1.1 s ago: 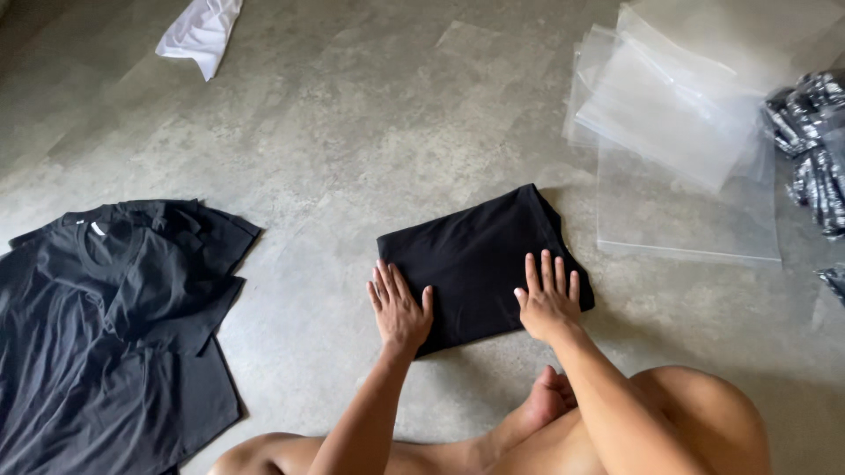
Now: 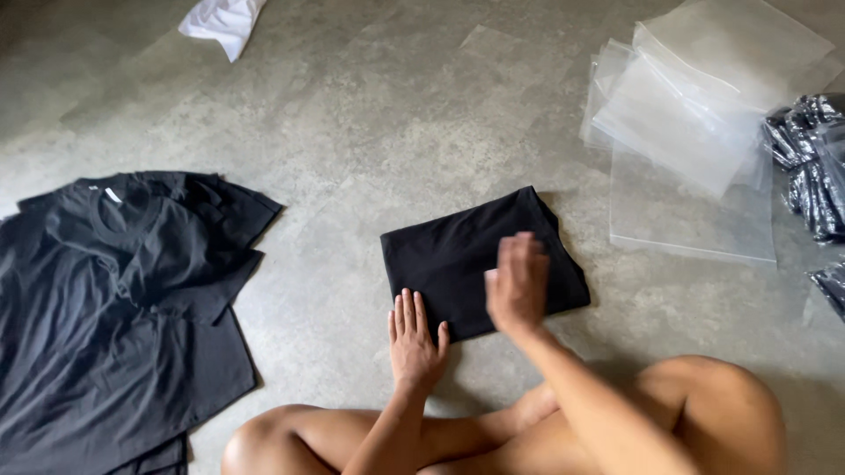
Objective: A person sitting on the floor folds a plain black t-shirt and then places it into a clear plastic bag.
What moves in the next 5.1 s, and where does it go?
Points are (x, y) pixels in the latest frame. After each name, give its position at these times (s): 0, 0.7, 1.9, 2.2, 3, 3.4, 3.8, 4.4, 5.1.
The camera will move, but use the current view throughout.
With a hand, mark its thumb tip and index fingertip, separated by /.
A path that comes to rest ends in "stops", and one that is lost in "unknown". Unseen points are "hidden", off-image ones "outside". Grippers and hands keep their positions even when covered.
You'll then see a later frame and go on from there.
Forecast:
folded black t-shirt: (478, 267) (478, 267) (478, 267) (478, 267) (478, 267) (478, 267) (474, 271) (466, 314) (433, 256)
left hand: (446, 332)/(418, 302) (445, 331)/(412, 300) (446, 331)/(412, 299) (446, 334)/(413, 303) (445, 329)/(412, 298) (446, 345)/(437, 315) (420, 343)/(424, 330) (359, 361)/(373, 346) (369, 324)/(347, 330)
right hand: (488, 281)/(497, 251) (503, 245)/(503, 221) (421, 261)/(424, 233) (372, 272)/(372, 245) (541, 253)/(561, 220) (569, 293)/(590, 296) (570, 302)/(584, 282) (583, 278)/(577, 273) (520, 270)/(537, 263)

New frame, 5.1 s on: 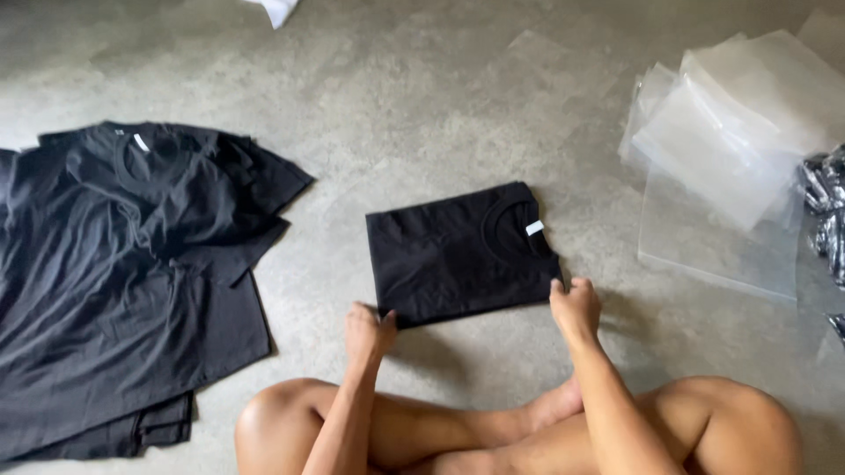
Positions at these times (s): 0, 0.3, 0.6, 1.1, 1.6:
folded black t-shirt: (462, 256) (464, 258) (469, 262) (506, 267) (468, 261)
left hand: (390, 314)/(367, 317) (395, 321)/(379, 323) (403, 334)/(393, 333) (438, 295)/(438, 267) (446, 328)/(401, 325)
right hand: (549, 282)/(566, 278) (536, 289)/(553, 290) (558, 277)/(576, 267) (466, 339)/(479, 303) (480, 331)/(478, 311)

